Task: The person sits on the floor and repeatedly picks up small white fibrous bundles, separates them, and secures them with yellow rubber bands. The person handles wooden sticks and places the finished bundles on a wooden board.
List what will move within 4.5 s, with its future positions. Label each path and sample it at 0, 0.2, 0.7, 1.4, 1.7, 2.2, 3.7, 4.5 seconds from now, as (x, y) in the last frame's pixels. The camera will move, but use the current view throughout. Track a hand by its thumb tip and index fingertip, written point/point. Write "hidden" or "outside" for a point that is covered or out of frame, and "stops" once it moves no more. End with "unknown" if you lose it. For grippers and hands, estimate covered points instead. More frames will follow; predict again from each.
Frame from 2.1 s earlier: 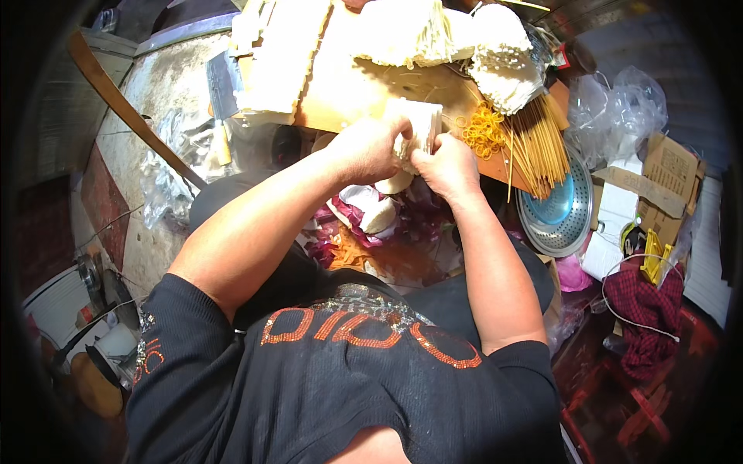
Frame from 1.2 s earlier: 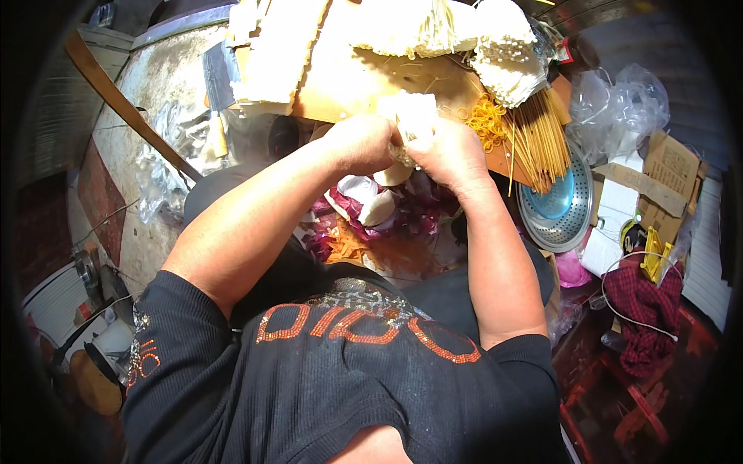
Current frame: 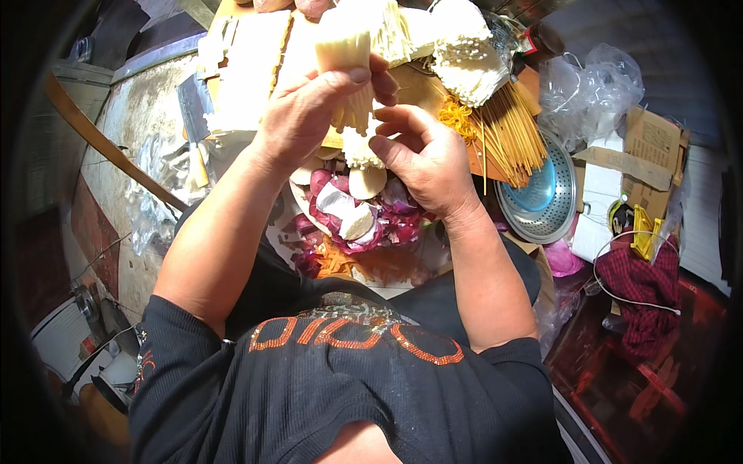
small enoki mushroom bundle: (347, 72) (370, 103) (378, 156) (395, 152) (398, 151) (380, 172) (398, 150) (399, 137)
left hand: (350, 68)/(381, 70) (381, 99)/(401, 106) (403, 153)/(410, 162) (403, 154)/(409, 164) (400, 155)/(407, 158) (387, 181)/(412, 162) (395, 137)/(387, 136) (404, 142)/(387, 131)
right hand: (375, 142)/(381, 118) (418, 111)/(414, 90) (401, 131)/(395, 129) (412, 136)/(405, 132) (413, 137)/(405, 129) (402, 150)/(400, 151) (411, 149)/(415, 143) (403, 138)/(411, 134)

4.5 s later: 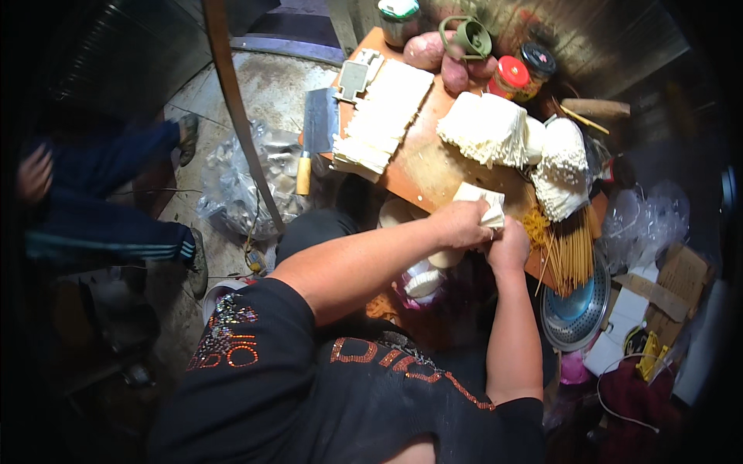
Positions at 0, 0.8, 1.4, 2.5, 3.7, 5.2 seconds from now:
small enoki mushroom bundle: (489, 226) (467, 193) (484, 207) (477, 183) (488, 232) (481, 203)
left hand: (494, 234)/(482, 218) (497, 195)/(482, 205) (506, 215)/(504, 208) (497, 169)/(500, 178) (485, 261)/(499, 230) (502, 213)/(483, 222)
right hand: (490, 227)/(496, 226) (502, 233)/(497, 238) (491, 237)/(491, 232) (470, 245)/(469, 235) (488, 231)/(488, 219) (529, 253)/(534, 257)

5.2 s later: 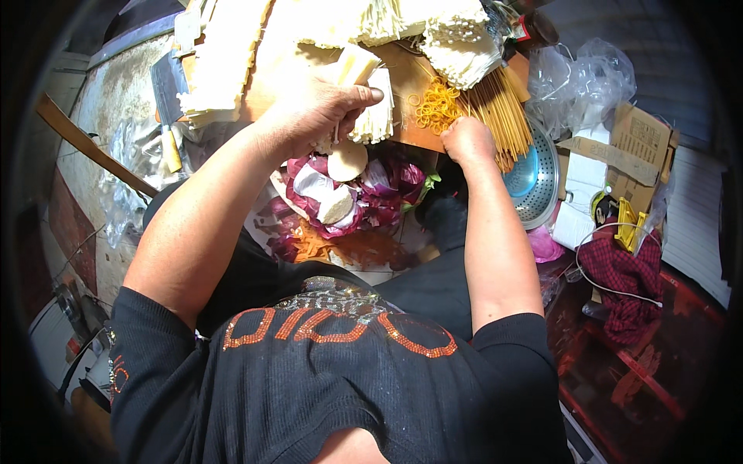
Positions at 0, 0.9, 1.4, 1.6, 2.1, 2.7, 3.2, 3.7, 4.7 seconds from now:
small enoki mushroom bundle: (348, 90) (368, 99) (359, 93) (358, 90) (377, 117) (386, 136) (351, 112) (212, 78) (224, 62)
yellow rubber band: hidden (395, 116) (388, 124) (403, 106) (381, 113) (388, 137) (362, 113) hidden hidden
left hand: (381, 93)/(360, 112) (392, 119)/(386, 118) (377, 106)/(368, 120) (379, 106)/(369, 121) (393, 146)/(397, 134) (383, 177)/(389, 127) (344, 139)/(355, 98) (206, 77)/(214, 66) (230, 55)/(242, 45)
right hand: (447, 134)/(455, 137) (410, 113)/(404, 121) (403, 120)/(381, 124) (405, 120)/(380, 109) (377, 128)/(390, 84) (372, 150)/(378, 128) (374, 142)/(381, 107) (347, 183)/(347, 160) (352, 170)/(350, 156)

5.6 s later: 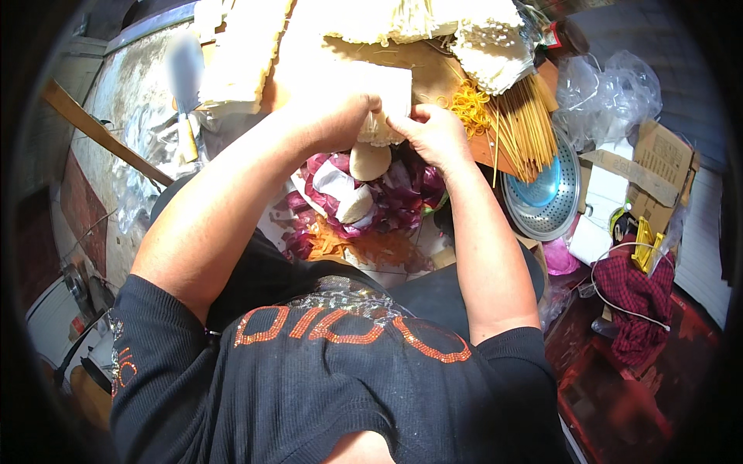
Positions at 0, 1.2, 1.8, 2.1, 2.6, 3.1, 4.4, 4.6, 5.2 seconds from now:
small enoki mushroom bundle: (395, 104) (443, 109) (434, 87) (424, 64) (442, 107) (436, 120) (434, 134) (432, 135) (441, 141)
left hand: (353, 129)/(376, 111) (374, 121)/(389, 110) (451, 104)/(445, 108) (447, 79)/(449, 64) (442, 135)/(441, 106) (442, 152)/(443, 137) (441, 163)/(449, 121) (443, 156)/(444, 138) (448, 182)/(459, 154)
right hand: (391, 119)/(403, 121) (441, 120)/(436, 124) (413, 133)/(407, 119) (420, 127)/(421, 103) (452, 121)/(453, 97) (444, 121)/(455, 124) (446, 122)/(447, 115) (439, 123)/(441, 114) (439, 136)/(440, 130)

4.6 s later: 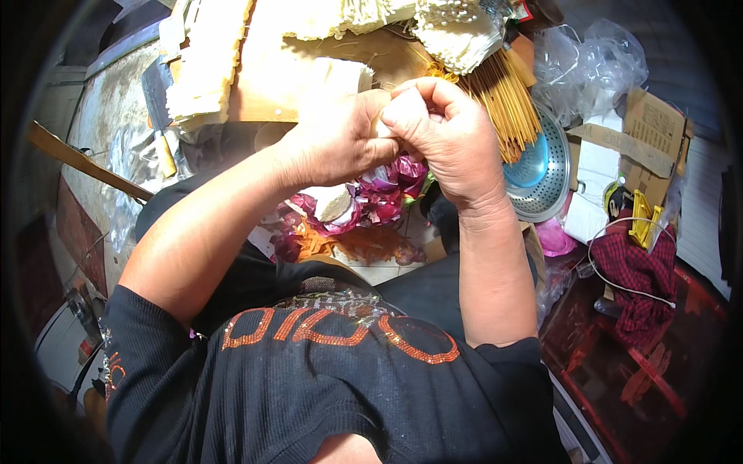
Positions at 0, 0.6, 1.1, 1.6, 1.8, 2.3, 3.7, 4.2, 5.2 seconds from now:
small enoki mushroom bundle: (385, 123) (395, 128) (378, 112) (350, 88) (353, 89) (352, 86) (372, 111) (371, 123) (375, 120)
left hand: (404, 143)/(405, 124) (410, 170)/(421, 139) (403, 130)/(396, 141) (374, 76)/(387, 79) (381, 77)/(395, 79) (376, 91)/(377, 93) (387, 131)/(388, 133) (389, 153)/(391, 144) (387, 160)/(379, 150)
right hand: (391, 109)/(395, 100) (392, 122)/(396, 117) (411, 99)/(409, 78) (385, 116)/(392, 88) (374, 121)/(375, 99) (400, 106)/(403, 104) (386, 112)/(400, 78) (378, 119)/(388, 98) (379, 121)/(381, 99)

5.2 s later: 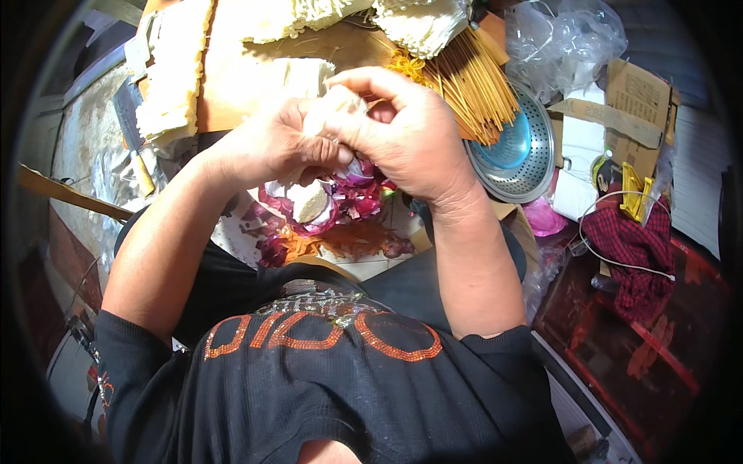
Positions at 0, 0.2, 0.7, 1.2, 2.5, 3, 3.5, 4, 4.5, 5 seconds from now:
small enoki mushroom bundle: (331, 116) (295, 75) (274, 70) (273, 72) (309, 186) (285, 246) (306, 267) (323, 270) (324, 272) (280, 229)
yellow rubber band: hidden hidden hidden (394, 87) (333, 216) hidden hidden hidden hidden hidden
left hand: (348, 155)/(341, 146) (329, 76)/(312, 100) (311, 55)/(288, 88) (307, 67)/(293, 88) (316, 216)/(319, 212) (303, 261)/(306, 244) (323, 282)/(322, 272) (332, 300)/(330, 285) (326, 295)/(332, 244) (292, 251)/(293, 242)
right hand: (332, 117)/(335, 93) (393, 67)/(390, 62) (401, 86)/(406, 83) (398, 90)/(400, 81) (349, 233)/(339, 227) (320, 289)/(299, 286) (324, 285)/(322, 239) (316, 296)/(316, 269) (319, 306)/(311, 273) (322, 249)/(326, 218)

